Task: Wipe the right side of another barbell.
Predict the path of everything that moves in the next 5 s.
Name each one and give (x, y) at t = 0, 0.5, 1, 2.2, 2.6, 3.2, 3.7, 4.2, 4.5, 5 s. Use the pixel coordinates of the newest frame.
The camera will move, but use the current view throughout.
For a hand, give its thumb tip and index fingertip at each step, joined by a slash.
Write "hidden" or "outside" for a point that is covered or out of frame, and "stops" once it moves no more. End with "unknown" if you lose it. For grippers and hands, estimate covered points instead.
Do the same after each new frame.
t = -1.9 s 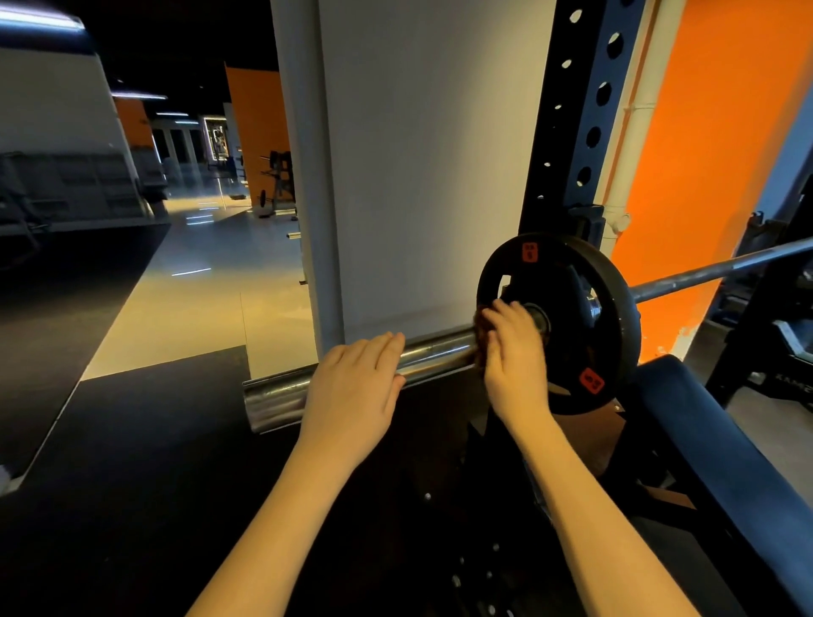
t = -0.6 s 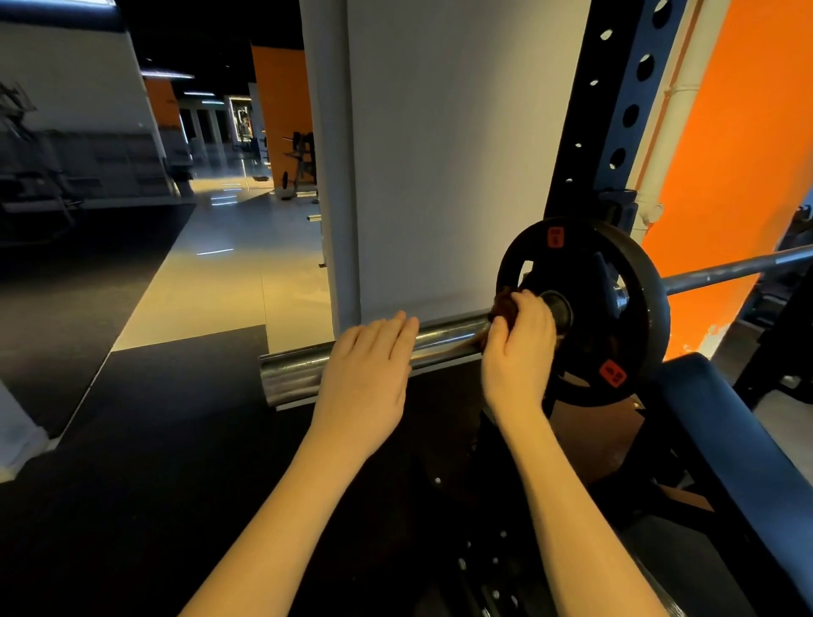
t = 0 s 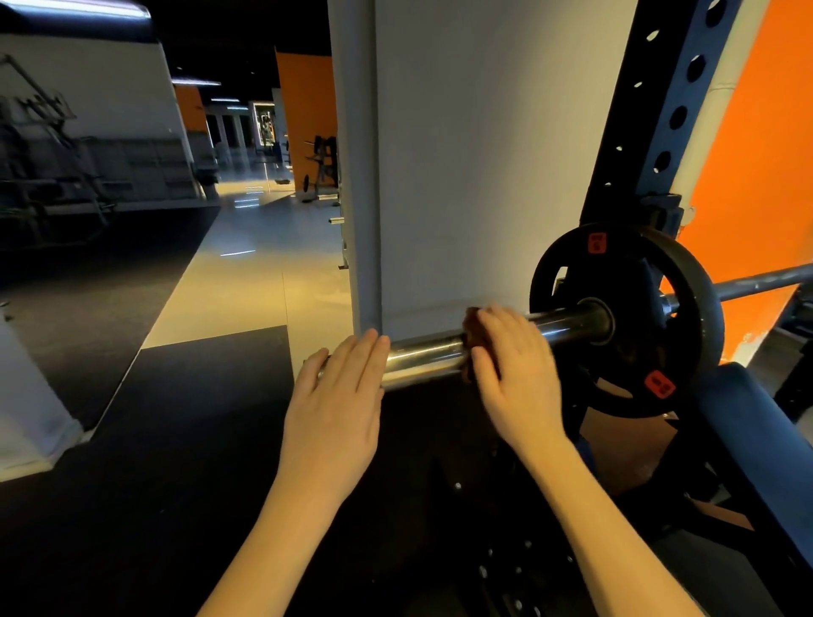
dark reddish-brown cleaning cloth: (476, 336) (496, 328) (431, 342) (394, 353) (442, 342) (506, 322) (518, 327) (509, 319) (475, 334) (432, 335)
left hand: (372, 398)/(376, 342) (367, 400)/(376, 342) (367, 401)/(380, 344) (335, 403)/(350, 354) (347, 401)/(356, 354) (384, 381)/(386, 339) (381, 380)/(383, 339) (382, 377)/(383, 338) (379, 379)/(384, 342) (335, 383)/(351, 348)
right hand: (479, 343)/(483, 311) (504, 327)/(506, 311) (437, 357)/(437, 328) (398, 360)/(401, 332) (455, 343)/(454, 325) (518, 329)/(514, 314) (533, 339)/(529, 314) (518, 315)/(511, 309) (490, 319)/(482, 314) (426, 336)/(430, 321)

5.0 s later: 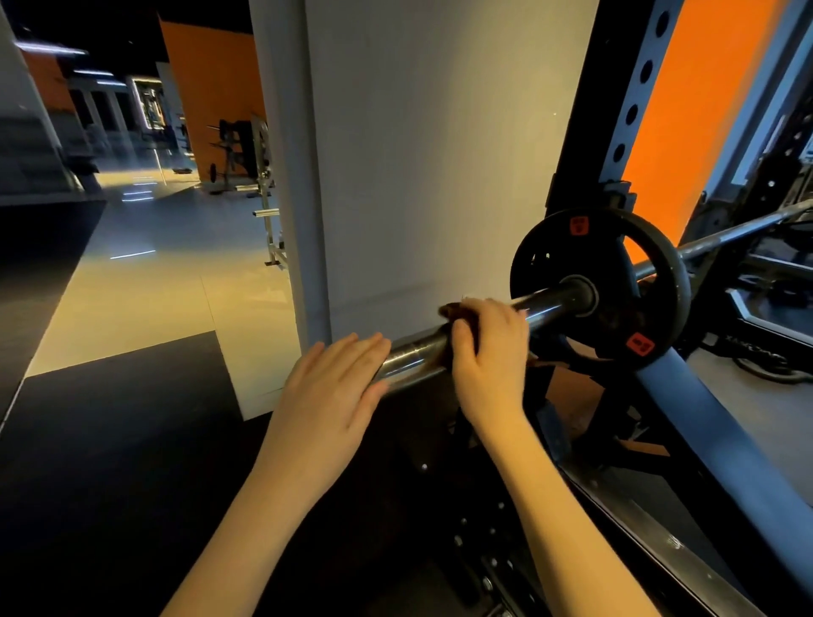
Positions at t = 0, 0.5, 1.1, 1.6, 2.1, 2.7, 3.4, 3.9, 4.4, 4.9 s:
dark reddish-brown cleaning cloth: (459, 321) (406, 349) (451, 335) (411, 335) (366, 337) (400, 336) (386, 329) (418, 343) (373, 381) (421, 338)
left hand: (382, 378)/(383, 341) (382, 381)/(382, 337) (380, 382)/(377, 340) (338, 378)/(357, 341) (345, 306)/(393, 307) (429, 310)/(463, 319) (438, 325)/(484, 338) (434, 327)/(480, 333) (467, 334)/(503, 336) (458, 326)/(499, 341)
right hand: (456, 322)/(453, 308) (415, 371)/(411, 328) (466, 331)/(459, 304) (415, 350)/(418, 321) (364, 361)/(370, 327) (395, 341)/(413, 323) (369, 332)/(411, 313) (408, 334)/(433, 347) (418, 354)/(419, 360) (405, 327)/(426, 357)

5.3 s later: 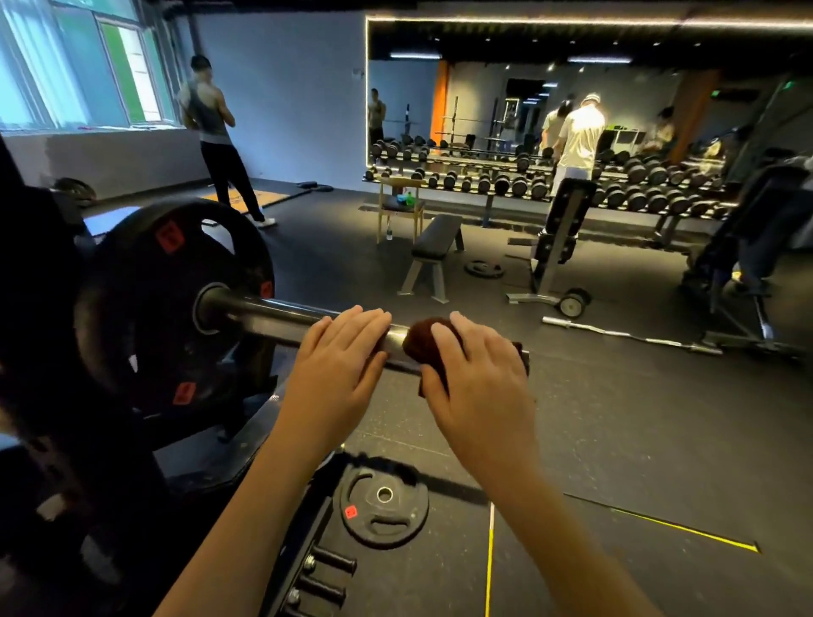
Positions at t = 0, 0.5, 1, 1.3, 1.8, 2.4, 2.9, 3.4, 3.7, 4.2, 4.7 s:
dark reddish-brown cleaning cloth: (432, 343) (435, 347) (470, 354) (468, 352) (433, 340) (409, 345) (404, 345) (411, 342) (398, 345) (398, 343) (355, 335)
left hand: (382, 351)/(385, 315) (355, 348)/(359, 311) (358, 343)/(360, 306) (363, 341)/(375, 305) (366, 342)/(375, 306) (362, 345)/(372, 306) (325, 330)/(325, 296) (323, 328)/(326, 294) (320, 334)/(326, 296) (304, 340)/(307, 293) (295, 340)/(300, 293)
right hand: (430, 363)/(447, 334) (427, 362)/(450, 330) (456, 362)/(483, 335) (462, 362)/(491, 332) (424, 344)/(447, 320) (405, 374)/(423, 323) (394, 372)/(415, 319) (392, 359)/(423, 318) (393, 378)/(410, 322) (390, 364)/(415, 316) (344, 361)/(362, 309)

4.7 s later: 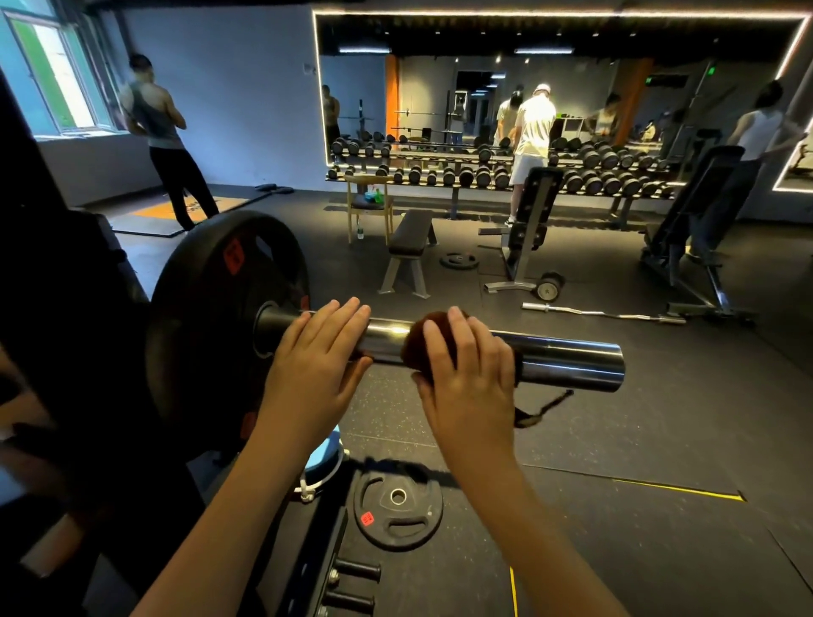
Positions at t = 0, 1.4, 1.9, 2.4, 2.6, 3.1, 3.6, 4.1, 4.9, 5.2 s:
dark reddish-brown cleaning cloth: (429, 345) (370, 338) (379, 337) (363, 334) (359, 339) (374, 337) (317, 332) (282, 324) (301, 323) (318, 327)
left hand: (368, 357)/(362, 306) (254, 314)/(244, 263) (223, 302)/(225, 256) (195, 292)/(179, 243) (195, 296)/(180, 243) (200, 297)/(186, 242) (198, 294)/(184, 243) (194, 295)/(182, 244) (203, 300)/(186, 245) (209, 300)/(188, 249)
right hand: (417, 373)/(438, 318) (366, 366)/(375, 315) (375, 368)/(390, 316) (356, 358)/(371, 314) (358, 363)/(368, 313) (370, 364)/(382, 317) (331, 380)/(320, 317) (299, 383)/(288, 316) (317, 375)/(292, 327) (330, 367)/(316, 319)

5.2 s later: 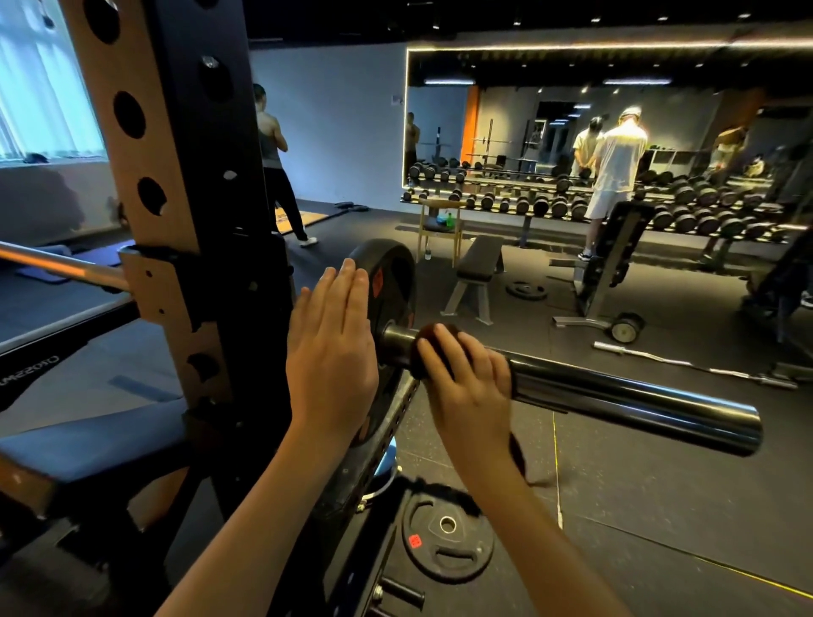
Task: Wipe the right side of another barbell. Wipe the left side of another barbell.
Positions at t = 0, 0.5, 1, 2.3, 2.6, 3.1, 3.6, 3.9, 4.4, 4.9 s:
dark reddish-brown cleaning cloth: (431, 347) (433, 349) (548, 376) (667, 410) (707, 427) (579, 608) outside outside outside outside
left hand: (360, 315)/(349, 270) (363, 325)/(353, 273) (460, 367)/(461, 325) (534, 416)/(539, 368) (535, 437)/(526, 388) (412, 572)/(418, 496) outside outside outside outside
right hand: (436, 385)/(432, 340) (429, 362)/(436, 336) (547, 380)/(555, 356) (671, 404)/(687, 387) (723, 420)/(724, 403) (603, 583)/(597, 534) outside outside outside outside

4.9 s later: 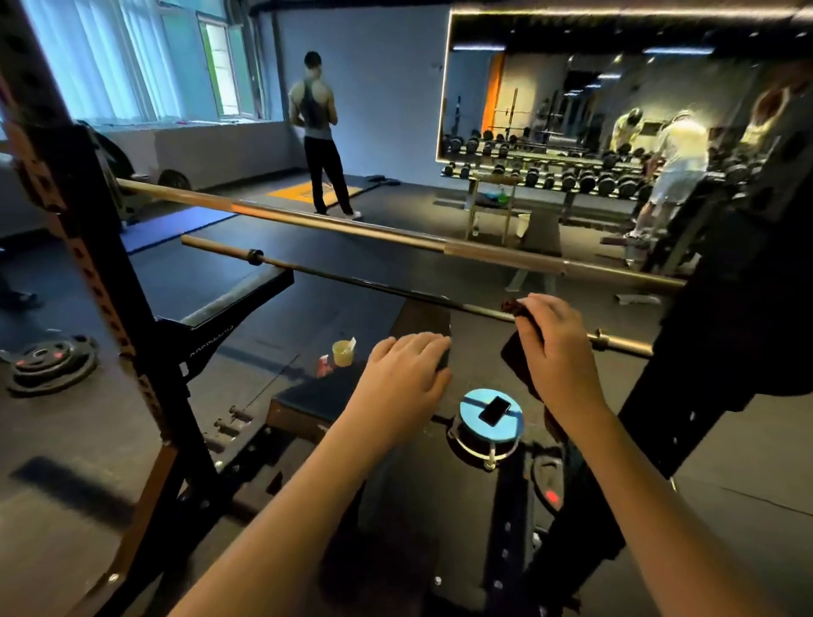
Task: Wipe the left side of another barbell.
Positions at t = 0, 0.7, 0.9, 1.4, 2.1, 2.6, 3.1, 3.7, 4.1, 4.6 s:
dark reddish-brown cleaning cloth: (521, 337) (460, 246) (461, 240) (462, 239) (504, 253) (507, 252) (543, 259) (515, 257) (507, 248) (535, 259)
left hand: (452, 362)/(452, 324) (423, 248)/(428, 238) (425, 246)/(429, 244) (419, 263)/(428, 245) (457, 251)/(460, 253) (474, 249)/(476, 257) (473, 261)/(472, 258) (464, 268)/(468, 262) (477, 249)/(478, 258) (477, 246)/(472, 257)
right hand: (521, 321)/(520, 302) (463, 228)/(466, 242) (464, 231)/(465, 245) (462, 234)/(460, 245) (500, 253)/(502, 254) (499, 255)/(501, 254) (543, 256)/(550, 256) (513, 258)/(515, 258) (505, 245)/(505, 253) (534, 253)/(535, 262)

